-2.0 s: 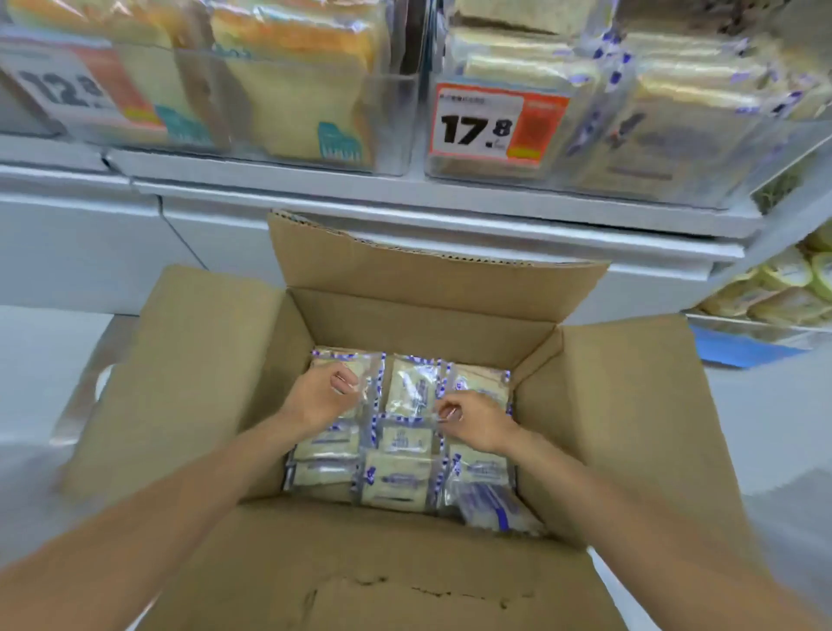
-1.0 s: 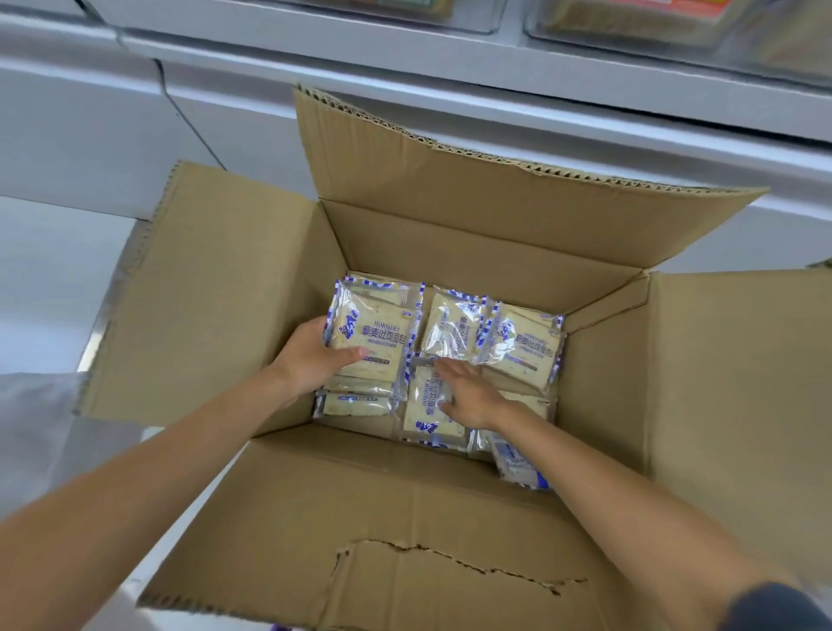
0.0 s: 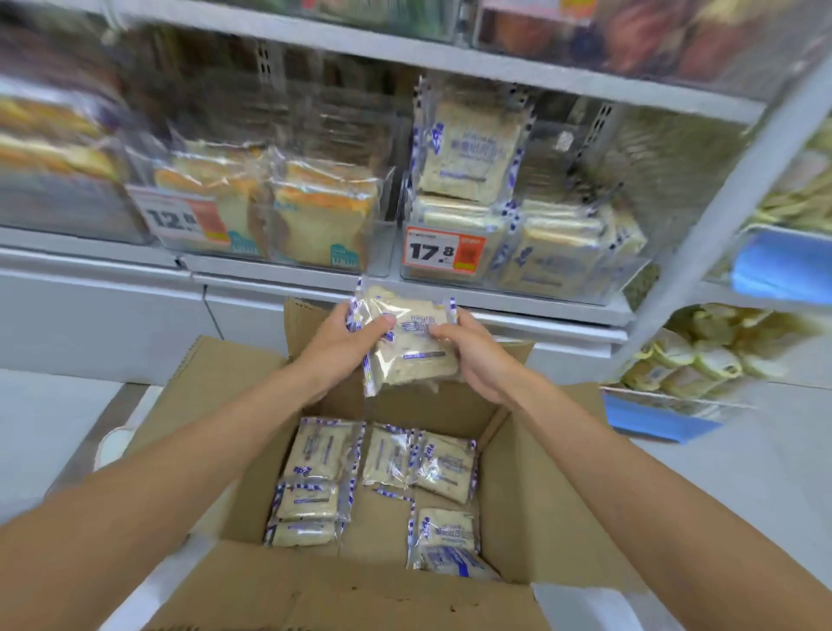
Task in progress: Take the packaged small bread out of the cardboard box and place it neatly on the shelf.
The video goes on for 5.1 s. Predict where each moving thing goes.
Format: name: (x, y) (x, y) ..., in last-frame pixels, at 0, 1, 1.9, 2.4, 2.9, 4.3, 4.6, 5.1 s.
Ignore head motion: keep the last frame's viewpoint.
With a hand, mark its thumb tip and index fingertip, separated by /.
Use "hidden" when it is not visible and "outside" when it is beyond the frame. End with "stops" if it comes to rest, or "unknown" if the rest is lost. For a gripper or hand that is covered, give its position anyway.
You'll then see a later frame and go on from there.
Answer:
small bread packet, blue-white wrapper: (408, 341) (581, 195) (556, 136) (561, 123) (554, 122) (547, 130) (553, 121) (554, 130)
small bread packet, blue-white wrapper: (413, 354) (588, 193) hidden hidden hidden hidden hidden hidden
left hand: (394, 316)/(382, 310) (436, 212)/(455, 161) (482, 190)/(491, 139) (481, 191)/(489, 141) (481, 191)/(489, 141) (484, 187)/(494, 135) (486, 188)/(487, 134) (473, 202)/(478, 158)
right hand: (427, 330)/(430, 319) (603, 184)/(621, 183) (573, 126)/(593, 105) (569, 145)/(592, 120) (562, 140)/(587, 108) (547, 156)/(551, 118) (546, 165)/(547, 120) (540, 189)/(531, 173)

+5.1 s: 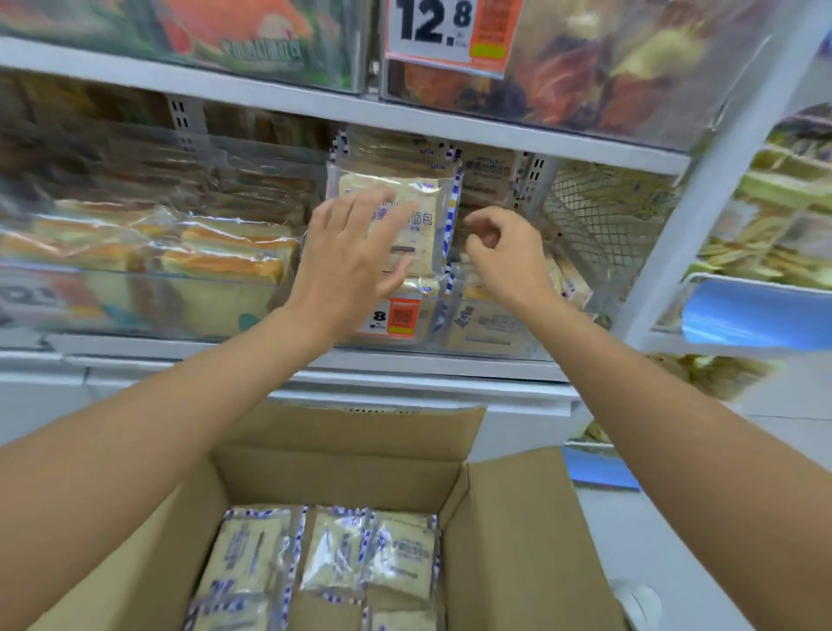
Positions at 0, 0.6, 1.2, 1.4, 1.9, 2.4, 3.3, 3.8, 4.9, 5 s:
small bread packet, blue-white wrapper: (402, 553) (403, 554) (347, 582) (296, 600) (307, 528) (430, 382) (493, 186) (490, 169) (489, 183) (489, 183)
small bread packet, blue-white wrapper: (400, 621) (400, 621) (400, 621) outside (323, 554) (437, 427) (491, 194) hidden hidden hidden
left hand: (402, 255)/(403, 207) (288, 528)/(292, 511) (328, 572)/(314, 558) (282, 598)/(275, 584) (311, 532)/(301, 516) (403, 385)/(401, 393) (404, 240)/(409, 217) (405, 239)/(408, 217) (401, 264)/(402, 224) (398, 268)/(403, 223)
right hand: (478, 238)/(466, 221) (402, 539)/(396, 523) (355, 569)/(354, 538) (394, 624)/(381, 590) (330, 533)/(324, 517) (426, 395)/(467, 357) (482, 175)/(514, 148) (473, 193)/(524, 145) (446, 237)/(460, 201) (434, 244)/(455, 199)

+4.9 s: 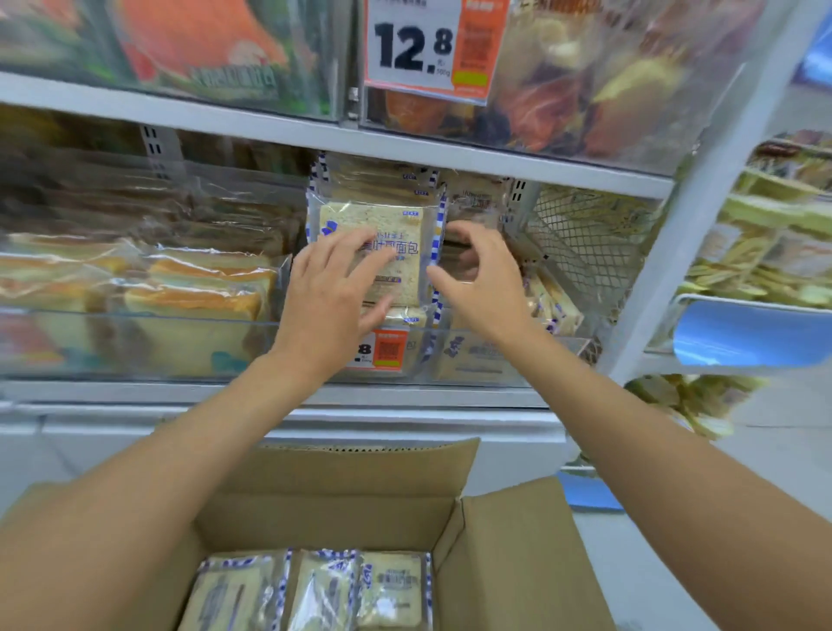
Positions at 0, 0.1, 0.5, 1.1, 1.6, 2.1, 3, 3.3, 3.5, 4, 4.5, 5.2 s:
small bread packet, blue-white wrapper: (393, 589) (393, 589) (393, 589) (377, 627) (306, 604) (217, 613) (471, 355) (513, 250) (496, 227) (483, 216) stops
small bread packet, blue-white wrapper: (324, 591) (324, 591) (324, 591) (324, 591) (321, 592) (319, 593) (475, 365) (511, 257) (494, 234) hidden hidden hidden
left hand: (386, 296)/(386, 254) (383, 301)/(387, 253) (334, 470)/(333, 451) (251, 623)/(248, 610) (310, 605)/(284, 606) (219, 613)/(217, 597) (408, 297)/(390, 262) (408, 292)/(408, 232) (408, 289)/(409, 228) (408, 290)/(409, 227) (408, 289)/(407, 225) (390, 297)/(397, 245)
right hand: (432, 267)/(446, 229) (420, 275)/(440, 227) (401, 451)/(389, 441) (382, 628)/(384, 576) (318, 612)/(331, 550) (333, 613)/(333, 591) (457, 371)/(475, 340) (508, 256)/(527, 241) (477, 226)/(511, 211) (469, 226)/(545, 188) (460, 253)/(487, 189) (458, 259)/(457, 240)

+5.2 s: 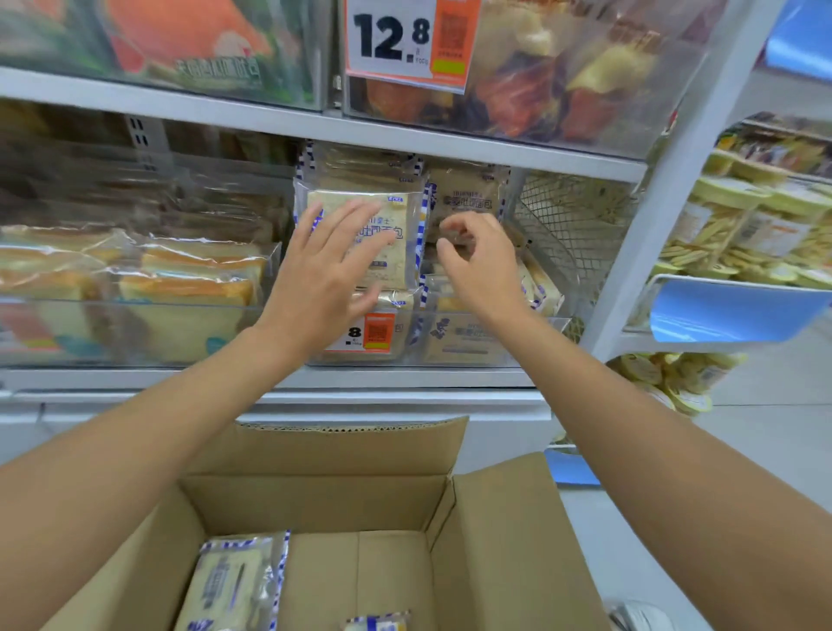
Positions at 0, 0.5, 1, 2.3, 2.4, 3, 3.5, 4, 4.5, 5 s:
small bread packet, blue-white wrapper: (377, 623) (377, 623) outside (243, 553) (211, 544) (111, 559) (157, 576) (396, 420) (488, 220) (472, 215)
small bread packet, blue-white wrapper: (231, 584) (231, 584) (231, 584) (231, 584) (231, 584) (252, 625) (306, 564) (397, 417) (483, 230) hidden
left hand: (378, 280)/(383, 230) (304, 482)/(315, 462) outside/(246, 630) (231, 571)/(197, 510) (201, 545)/(169, 519) (101, 549)/(104, 560) (151, 565)/(156, 562) (386, 396)/(361, 430) (381, 260)/(380, 213) (383, 255)/(380, 209)
right hand: (442, 243)/(442, 225) (380, 479)/(363, 479) outside/(344, 607) (288, 552)/(293, 527) (257, 567)/(263, 541) (255, 630)/(251, 613) (297, 584)/(307, 549) (404, 423)/(402, 401) (489, 217)/(518, 219) (475, 213)/(510, 196)

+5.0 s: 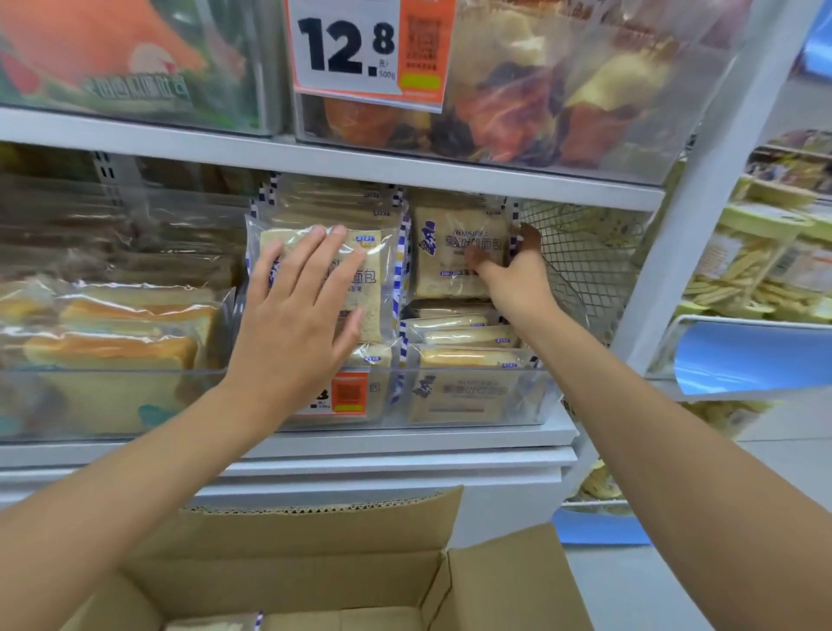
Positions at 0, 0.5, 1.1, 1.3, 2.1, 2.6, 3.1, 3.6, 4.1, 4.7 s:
small bread packet, blue-white wrapper: outside outside outside outside outside outside outside outside outside (472, 346)
small bread packet, blue-white wrapper: outside outside outside outside outside outside outside outside outside (483, 381)
left hand: (354, 302)/(350, 248) (354, 302)/(350, 247) (355, 301)/(351, 248) (357, 303)/(351, 248) (307, 394)/(299, 365) outside outside/(103, 607) outside outside/(141, 611) (475, 312)/(394, 280)
right hand: (465, 247)/(505, 227) (436, 288)/(460, 232) (419, 288)/(460, 225) (434, 280)/(459, 234) (392, 353)/(399, 343) outside outside outside outside (484, 357)/(529, 289)

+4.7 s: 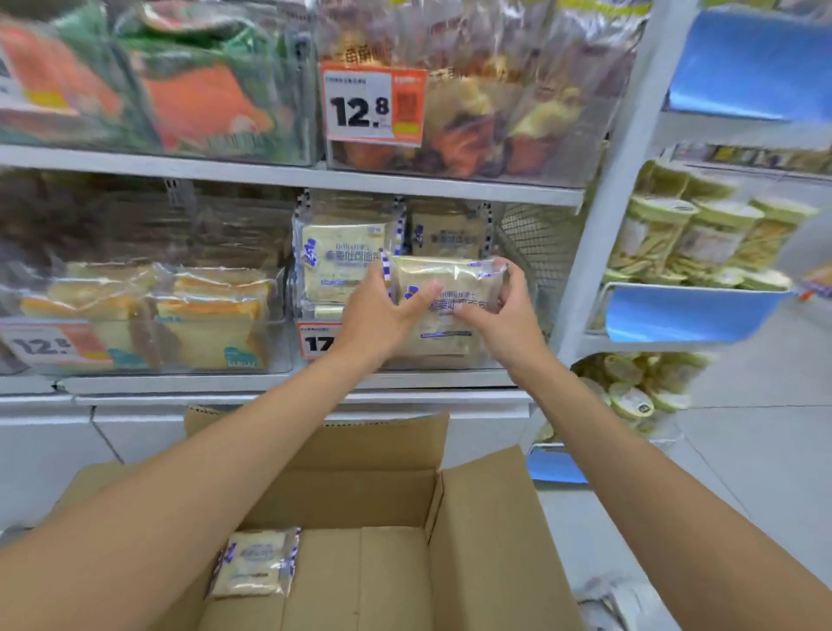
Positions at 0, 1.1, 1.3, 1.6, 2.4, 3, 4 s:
small bread packet, blue-white wrapper: (442, 302) (448, 261) (448, 261) (449, 261) hidden hidden hidden
small bread packet, blue-white wrapper: (442, 316) (447, 263) (447, 263) hidden hidden hidden hidden
small bread packet, blue-white wrapper: (256, 562) (256, 562) (256, 562) (256, 562) (251, 564) (315, 611) (456, 265)
left hand: (441, 279)/(392, 262) (417, 285)/(419, 242) (416, 291)/(423, 239) (379, 309)/(380, 302) (222, 581)/(219, 570) (247, 595)/(243, 581) (439, 278)/(416, 210)
right hand: (452, 311)/(485, 266) (452, 287)/(476, 233) (452, 280)/(479, 229) (440, 315)/(443, 271) (306, 581)/(278, 559) (326, 612)/(331, 555) (477, 271)/(497, 227)

